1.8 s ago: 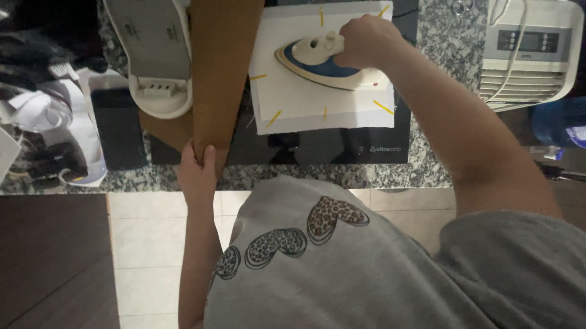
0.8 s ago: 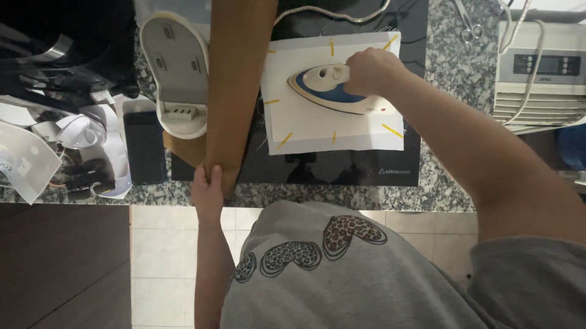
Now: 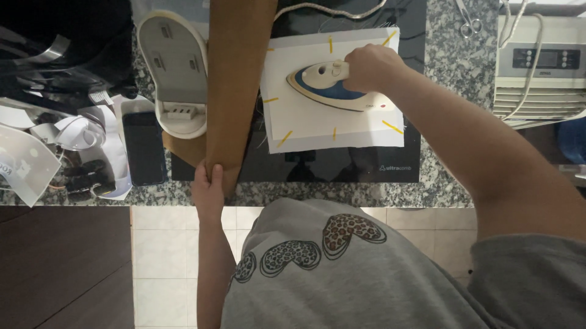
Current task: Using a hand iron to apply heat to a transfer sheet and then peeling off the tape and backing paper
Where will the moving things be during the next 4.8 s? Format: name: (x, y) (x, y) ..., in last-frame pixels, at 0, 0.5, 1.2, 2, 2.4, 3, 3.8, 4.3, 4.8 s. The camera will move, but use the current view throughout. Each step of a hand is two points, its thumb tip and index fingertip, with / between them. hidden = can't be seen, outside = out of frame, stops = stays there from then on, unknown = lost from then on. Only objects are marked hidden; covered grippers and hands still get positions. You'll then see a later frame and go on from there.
right hand: (348, 81)/(355, 74) (350, 80)/(353, 72) (349, 81)/(358, 76) (350, 80)/(359, 78) (354, 80)/(360, 79) (352, 79)/(360, 79) (345, 82)/(347, 60) (346, 83)/(348, 74) (345, 84)/(358, 84)

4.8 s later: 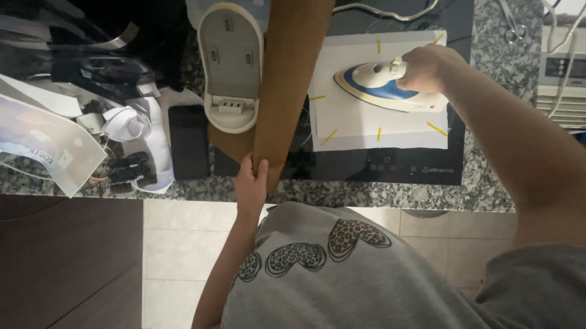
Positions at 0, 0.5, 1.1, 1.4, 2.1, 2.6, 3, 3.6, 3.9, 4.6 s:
brown parchment paper sheet: (286, 78) (288, 70) (286, 76) (286, 76) (286, 82) (287, 81) (286, 81) (287, 81) (287, 80) (312, 63)
left hand: (265, 161)/(257, 152) (263, 156)/(256, 161) (269, 155)/(252, 150) (270, 157)/(254, 150) (266, 160)/(256, 149) (266, 159)/(257, 150) (266, 160)/(256, 150) (268, 159)/(257, 150) (267, 159)/(255, 150) (304, 122)/(307, 105)
right hand: (403, 81)/(414, 81) (398, 79)/(403, 66) (394, 81)/(403, 60) (394, 80)/(405, 59) (408, 81)/(417, 77) (406, 80)/(417, 77) (407, 80)/(417, 75) (404, 80)/(415, 75) (405, 79)/(417, 75) (396, 80)/(401, 66)

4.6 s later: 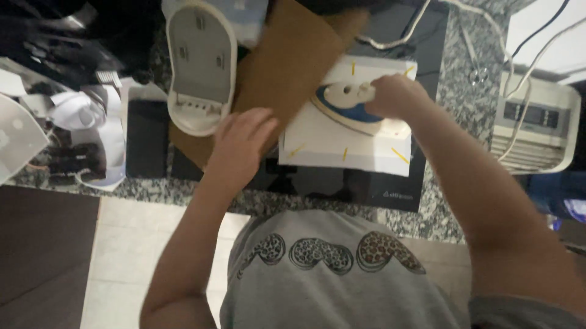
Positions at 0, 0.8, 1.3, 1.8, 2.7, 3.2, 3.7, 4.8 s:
brown parchment paper sheet: (279, 78) (295, 38) (293, 34) (315, 28) (288, 69) (278, 92) (304, 83) (329, 34)
left hand: (266, 135)/(271, 118) (343, 62)/(347, 68) (349, 50)/(354, 40) (303, 96)/(314, 77) (289, 133)/(278, 81) (271, 115)/(273, 73) (250, 55)/(231, 23) (305, 42)/(309, 39)
right hand: (365, 105)/(372, 92) (375, 101)/(377, 102) (376, 103)/(375, 101) (368, 104)/(371, 97) (367, 105)/(370, 97) (366, 107)/(371, 96) (370, 107)/(374, 103) (372, 108)/(380, 104)

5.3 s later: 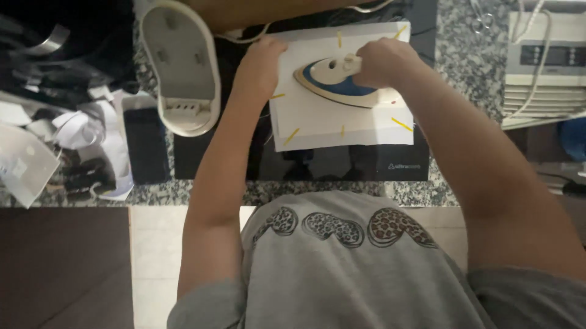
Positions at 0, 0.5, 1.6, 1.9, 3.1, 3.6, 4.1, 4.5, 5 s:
left hand: (264, 67)/(285, 45) (429, 44)/(437, 38) (398, 143)/(397, 121) (401, 147)/(393, 127) (397, 183)/(399, 163) (330, 139)/(322, 138) (337, 155)/(340, 128) (346, 164)/(331, 156) (301, 119)/(286, 129)
right hand: (360, 78)/(368, 72) (367, 71)/(368, 62) (352, 69)/(360, 57) (357, 69)/(366, 67) (358, 69)/(367, 67) (357, 72)/(357, 57) (352, 72)/(355, 50) (360, 72)/(369, 70) (351, 74)/(353, 64)

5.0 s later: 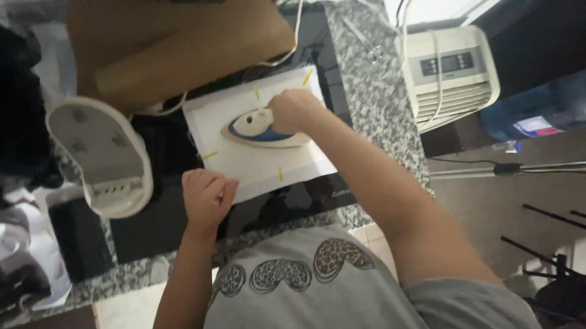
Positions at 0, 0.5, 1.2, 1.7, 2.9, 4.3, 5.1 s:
left hand: (236, 179)/(224, 191) (235, 174)/(223, 192) (210, 203)/(201, 215) (153, 237)/(158, 251) (144, 246)/(163, 247) stops
right hand: (277, 124)/(277, 114) (280, 123)/(278, 115) (279, 122)/(279, 114) (277, 121)/(279, 113) (282, 121)/(292, 117) stops

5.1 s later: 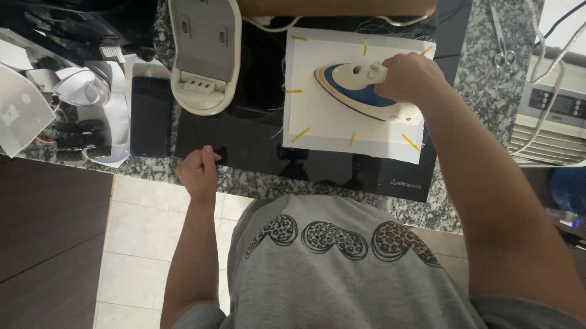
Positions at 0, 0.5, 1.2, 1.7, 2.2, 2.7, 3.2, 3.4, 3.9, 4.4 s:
right hand: (386, 88)/(392, 87) (384, 88)/(393, 87) (387, 89)/(396, 88) (384, 88)/(394, 86) (383, 88)/(389, 83) (388, 88)/(393, 87) (385, 88)/(395, 87) (385, 89)/(394, 87) (383, 87)/(393, 87) (376, 90)/(384, 74)

